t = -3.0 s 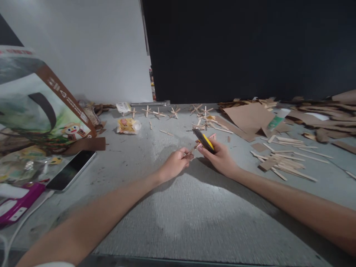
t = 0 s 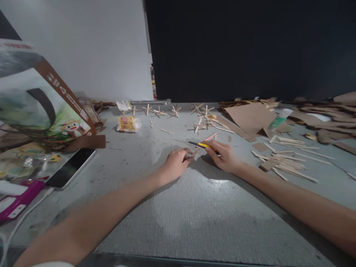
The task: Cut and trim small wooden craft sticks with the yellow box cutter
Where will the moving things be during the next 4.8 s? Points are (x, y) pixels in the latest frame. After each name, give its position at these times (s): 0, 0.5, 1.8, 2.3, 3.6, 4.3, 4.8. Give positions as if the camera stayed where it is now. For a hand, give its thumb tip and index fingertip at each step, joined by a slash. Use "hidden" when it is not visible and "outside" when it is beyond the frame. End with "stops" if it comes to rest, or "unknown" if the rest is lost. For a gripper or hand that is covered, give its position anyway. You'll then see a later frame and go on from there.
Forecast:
yellow and black box cutter: (206, 147) (207, 147) (202, 159) (201, 160) (193, 158) (194, 161) (194, 161)
small wooden craft stick: (194, 154) (189, 153) (187, 155) (187, 154) (189, 152) (189, 153) (185, 151)
left hand: (192, 159)/(195, 158) (187, 155)/(192, 155) (190, 165)/(191, 154) (190, 164)/(191, 154) (188, 160)/(190, 155) (182, 159)/(181, 161) (181, 158)/(179, 159)
right hand: (207, 149)/(199, 146) (207, 150)/(200, 146) (200, 161)/(193, 153) (200, 161)/(192, 153) (207, 163)/(192, 152) (205, 169)/(192, 154) (199, 164)/(190, 152)

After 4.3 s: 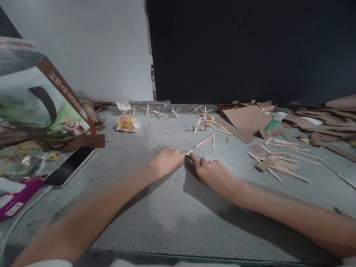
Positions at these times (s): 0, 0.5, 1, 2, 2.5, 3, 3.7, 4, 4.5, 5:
yellow and black box cutter: (192, 161) (192, 161) (198, 152) (204, 153) (204, 153) (204, 153) (196, 150) (204, 160) (199, 167) (201, 169)
small wooden craft stick: (188, 153) (184, 151) (179, 148) (174, 137) (189, 133) (185, 138) (180, 145) (180, 145) (181, 146) (183, 147)
left hand: (181, 159)/(179, 161) (179, 158)/(178, 159) (178, 155)/(174, 157) (174, 143)/(173, 149) (188, 140)/(185, 147) (188, 145)/(184, 151) (188, 149)/(179, 151) (188, 150)/(179, 152) (188, 152)/(179, 153) (188, 154)/(182, 156)
right hand: (203, 169)/(190, 154) (197, 164)/(189, 152) (195, 154)/(191, 147) (152, 197)/(146, 203) unknown

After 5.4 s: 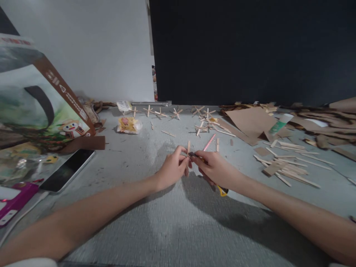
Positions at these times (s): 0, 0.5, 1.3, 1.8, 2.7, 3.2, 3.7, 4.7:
yellow and black box cutter: (209, 177) (204, 179) (202, 180) (203, 179) (205, 177) (205, 177) (204, 176) (209, 176)
left hand: (190, 158)/(188, 157) (192, 153)/(187, 157) (191, 149)/(189, 158) (190, 148)/(185, 162) (190, 148)/(185, 158) (190, 147)/(185, 159) (190, 154)/(186, 160) (189, 156)/(188, 164)

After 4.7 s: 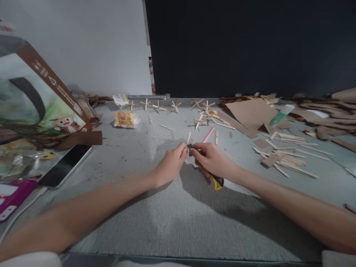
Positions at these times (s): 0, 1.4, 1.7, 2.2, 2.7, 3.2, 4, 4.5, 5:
yellow and black box cutter: (206, 169) (205, 166) (205, 165) (207, 164) (207, 163) (214, 150) (205, 155) (199, 150) (199, 151)
small wooden craft stick: (188, 140) (187, 139) (188, 138) (188, 139) (187, 138) (182, 138) (179, 143) (183, 141) (183, 141)
left hand: (187, 150)/(186, 157) (189, 144)/(182, 153) (189, 143)/(183, 153) (187, 143)/(185, 153) (187, 143)/(185, 153) (185, 141)/(184, 151) (191, 144)/(188, 147) (190, 148)/(186, 148) (188, 149)/(186, 146)
right hand: (189, 152)/(196, 159) (187, 148)/(191, 155) (188, 147)/(190, 155) (189, 146)/(190, 154) (189, 147)/(190, 153) (197, 134)/(199, 142) (186, 143)/(193, 152) (191, 149)/(192, 154) (191, 149)/(189, 153)

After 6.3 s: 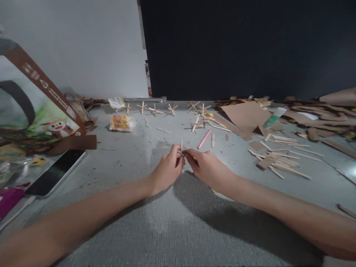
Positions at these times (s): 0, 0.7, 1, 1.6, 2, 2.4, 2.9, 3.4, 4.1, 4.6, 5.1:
yellow and black box cutter: (195, 162) (192, 162) (200, 171) (216, 196) (212, 178) (210, 179) (210, 182) (210, 182) (204, 184) (208, 177) (209, 161)
small wooden craft stick: (181, 148) (181, 148) (184, 148) (178, 147) (186, 149) (187, 150) (188, 151) (189, 151) (188, 150) (183, 151) (181, 142)
left hand: (183, 158)/(184, 154) (183, 158)/(184, 148) (184, 159)/(187, 147) (183, 154)/(181, 146) (194, 156)/(183, 155) (194, 157)/(185, 158) (188, 161)/(186, 160) (187, 162)/(189, 160) (187, 159)/(186, 158) (192, 154)/(190, 152) (184, 147)/(180, 147)
right hand: (189, 158)/(188, 164) (190, 162)/(187, 163) (192, 162)/(188, 165) (192, 171)/(194, 176) (195, 160)/(198, 168) (194, 161)/(195, 169) (193, 163)/(194, 170) (193, 163)/(194, 170) (191, 163)/(193, 167) (190, 157)/(190, 161) (197, 154)/(194, 157)

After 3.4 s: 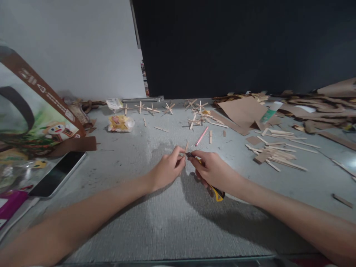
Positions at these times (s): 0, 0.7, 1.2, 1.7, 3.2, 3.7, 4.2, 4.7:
yellow and black box cutter: (207, 178) (201, 180) (205, 173) (206, 158) (203, 156) (203, 157) (203, 157) (200, 158)
small wooden craft stick: (186, 148) (186, 147) (180, 149) (178, 140) (185, 150) (191, 147) (189, 146) (184, 147)
left hand: (185, 160)/(187, 157) (185, 157)/(184, 156) (189, 152)/(187, 150) (181, 145)/(177, 145) (187, 155)/(190, 152) (189, 156)/(190, 151) (187, 153)/(189, 154) (183, 153)/(185, 156)
right hand: (190, 160)/(192, 167) (188, 160)/(190, 164) (187, 154)/(187, 158) (193, 151)/(191, 155) (198, 156)/(191, 151) (198, 156)/(189, 150) (196, 156)/(189, 150) (193, 158)/(193, 158)

